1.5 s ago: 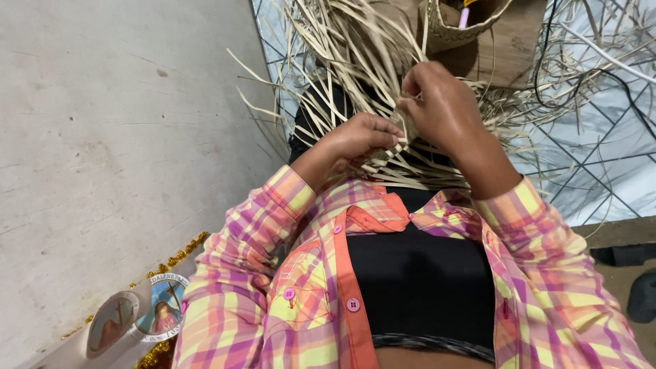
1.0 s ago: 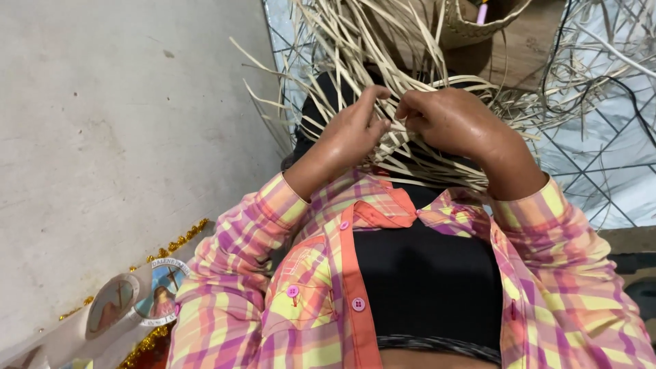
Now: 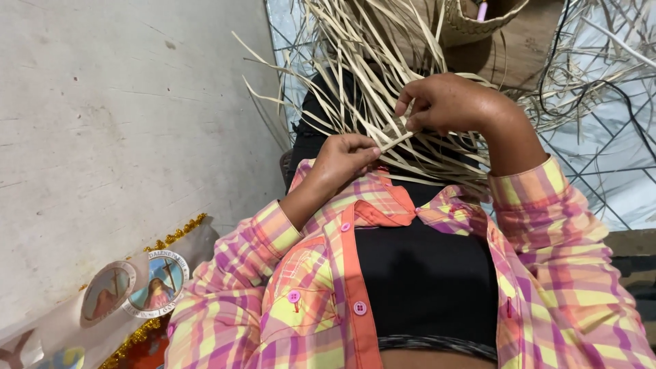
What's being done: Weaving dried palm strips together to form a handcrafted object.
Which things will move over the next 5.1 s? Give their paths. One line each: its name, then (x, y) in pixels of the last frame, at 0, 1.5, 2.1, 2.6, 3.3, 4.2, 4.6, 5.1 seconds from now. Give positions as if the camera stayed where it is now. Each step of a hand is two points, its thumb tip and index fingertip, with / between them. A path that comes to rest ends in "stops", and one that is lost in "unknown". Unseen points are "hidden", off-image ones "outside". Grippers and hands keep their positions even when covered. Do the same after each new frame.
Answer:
woven piece of dried palm strips: (390, 125) (423, 104) (436, 96) (437, 97) (437, 98) (443, 96) stops
left hand: (377, 152)/(377, 148) (406, 140)/(408, 136) (411, 125)/(413, 126) (408, 132)/(416, 126) (408, 137)/(416, 130) (414, 139)/(420, 131) stops
right hand: (416, 127)/(408, 117) (442, 111)/(440, 98) (456, 109)/(453, 98) (455, 109)/(453, 99) (451, 112)/(452, 104) (422, 164)/(425, 163) (420, 164)/(419, 166) (419, 167)/(419, 172)

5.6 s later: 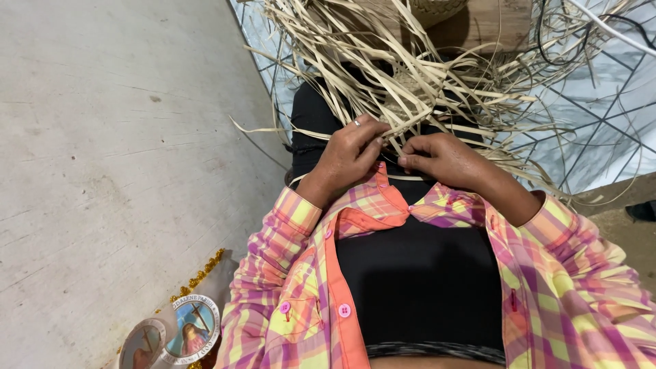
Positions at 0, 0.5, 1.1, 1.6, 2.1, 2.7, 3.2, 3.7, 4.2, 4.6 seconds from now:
woven piece of dried palm strips: (410, 92) (410, 94) (403, 90) (395, 90) (403, 91) (399, 91) (400, 89) (402, 94) stops
left hand: (380, 139)/(391, 128) (388, 143)/(395, 135) (383, 140)/(389, 132) (386, 140)/(383, 138) (380, 149)/(382, 141) (382, 139)/(382, 135) (384, 140)/(382, 141) (382, 142)/(384, 139) (380, 139)/(383, 135) (379, 138)/(379, 132)
right hand: (404, 163)/(408, 169) (416, 128)/(414, 131) (402, 127)/(402, 124) (384, 110)/(381, 105) (402, 96)/(401, 96) (395, 113)/(396, 111) (386, 123)/(387, 121) (396, 165)/(395, 159) (386, 159)/(405, 166) (387, 157)/(400, 167)

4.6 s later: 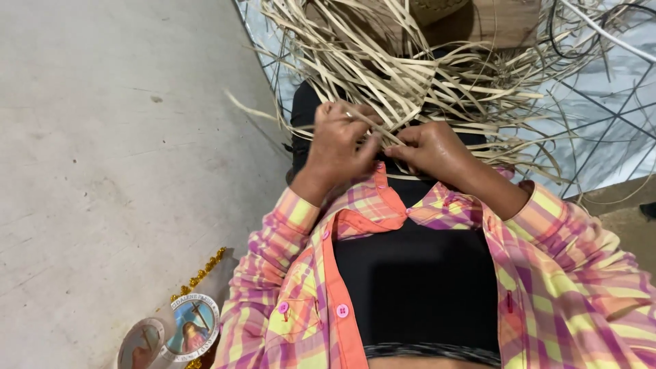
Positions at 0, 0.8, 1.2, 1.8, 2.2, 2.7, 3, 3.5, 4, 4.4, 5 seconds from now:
left hand: (379, 135)/(379, 129) (389, 130)/(388, 125) (386, 128)/(381, 120) (392, 132)/(382, 137) (387, 131)/(382, 135) (390, 129)/(384, 137) (390, 135)/(390, 130) (392, 131)/(385, 133) (400, 126)/(393, 133) (396, 126)/(387, 133) (395, 127)/(393, 125)
right hand: (388, 154)/(402, 164) (411, 104)/(411, 90) (391, 107)/(397, 104) (403, 157)/(409, 148) (409, 153)/(415, 136) (399, 125)/(396, 121) (408, 92)/(397, 60) (401, 119)/(410, 109) (413, 148)/(428, 146) (405, 145)/(414, 137) (426, 103)/(429, 86)

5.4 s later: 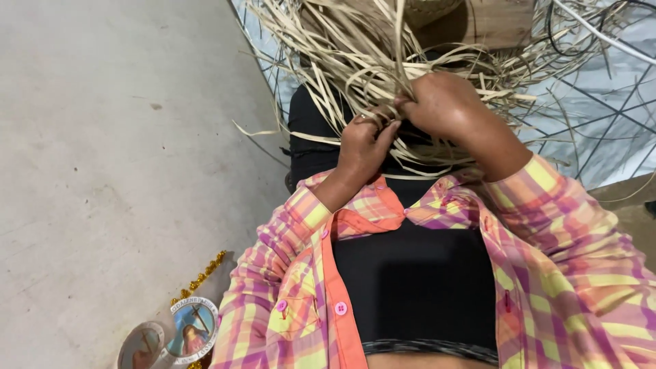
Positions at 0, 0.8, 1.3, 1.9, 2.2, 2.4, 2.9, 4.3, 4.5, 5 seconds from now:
left hand: (395, 125)/(385, 134) (393, 127)/(387, 122) (387, 120)/(384, 116) (396, 115)/(396, 117) (405, 123)/(395, 126) (401, 121)/(398, 120) (404, 115)/(402, 116) (411, 121)/(413, 117) (413, 102)/(410, 84) (256, 21)/(266, 29)
right hand: (403, 104)/(412, 104) (401, 103)/(405, 88) (408, 158)/(411, 148) (408, 139)/(429, 132) (405, 117)/(411, 114) (417, 128)/(422, 105) (420, 117)/(429, 110) (405, 168)/(430, 142) (418, 164)/(435, 151) (466, 158)/(468, 170)

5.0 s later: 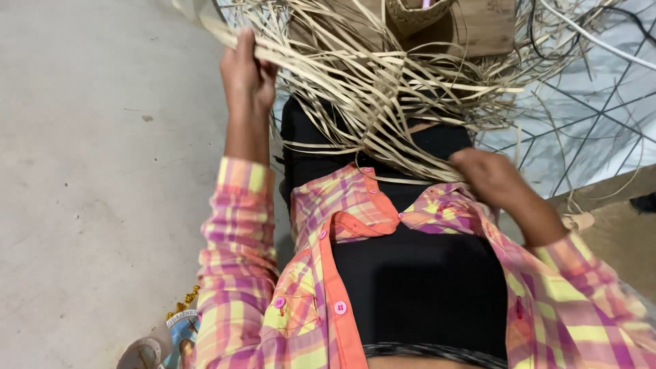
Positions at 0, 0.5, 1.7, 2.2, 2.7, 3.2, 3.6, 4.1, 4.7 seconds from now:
woven piece of dried palm strips: (383, 92) (384, 89) (377, 102) (377, 90) (384, 91) (372, 92) (363, 98) (364, 93) (367, 94)
left hand: (245, 27)/(255, 35) (383, 105)/(377, 99) (279, 138)/(281, 133) (363, 130)/(353, 119) (390, 136)/(376, 125) (379, 104)/(375, 76) (251, 84)/(246, 111) (346, 95)/(341, 88) (271, 105)/(276, 83)
right hand: (456, 159)/(458, 170) (402, 111)/(407, 99) (397, 118)/(379, 79) (411, 92)/(400, 55) (401, 96)/(404, 94) (384, 109)/(383, 105) (379, 107)/(379, 104) (382, 106)/(383, 102) (390, 105)/(383, 102)

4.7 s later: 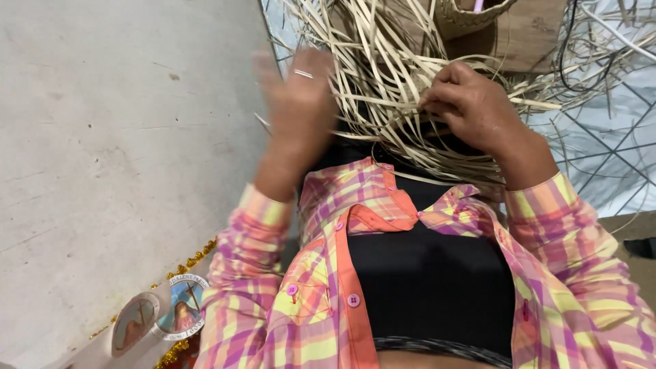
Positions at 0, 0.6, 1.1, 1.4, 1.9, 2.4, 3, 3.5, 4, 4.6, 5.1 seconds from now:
woven piece of dried palm strips: (410, 92) (405, 96) (406, 108) (407, 111) (409, 111) (413, 105) (420, 105) stops
left hand: (316, 84)/(327, 63) (384, 111)/(383, 121) (396, 146)/(395, 144) (399, 146)/(397, 144) (403, 148)/(404, 148) (408, 151)/(412, 147) (405, 147)/(411, 142) (413, 141)/(414, 139) (410, 136)/(416, 131) (422, 137)/(417, 135) (415, 139)/(418, 135)
right hand: (430, 108)/(425, 103) (422, 102)/(411, 74) (426, 116)/(413, 86) (427, 127)/(408, 91) (431, 135)/(408, 94) (413, 135)/(418, 134) (420, 164)/(421, 159) (451, 140)/(453, 137) (415, 158)/(419, 158) (415, 154)/(418, 153) (421, 152)/(421, 155)

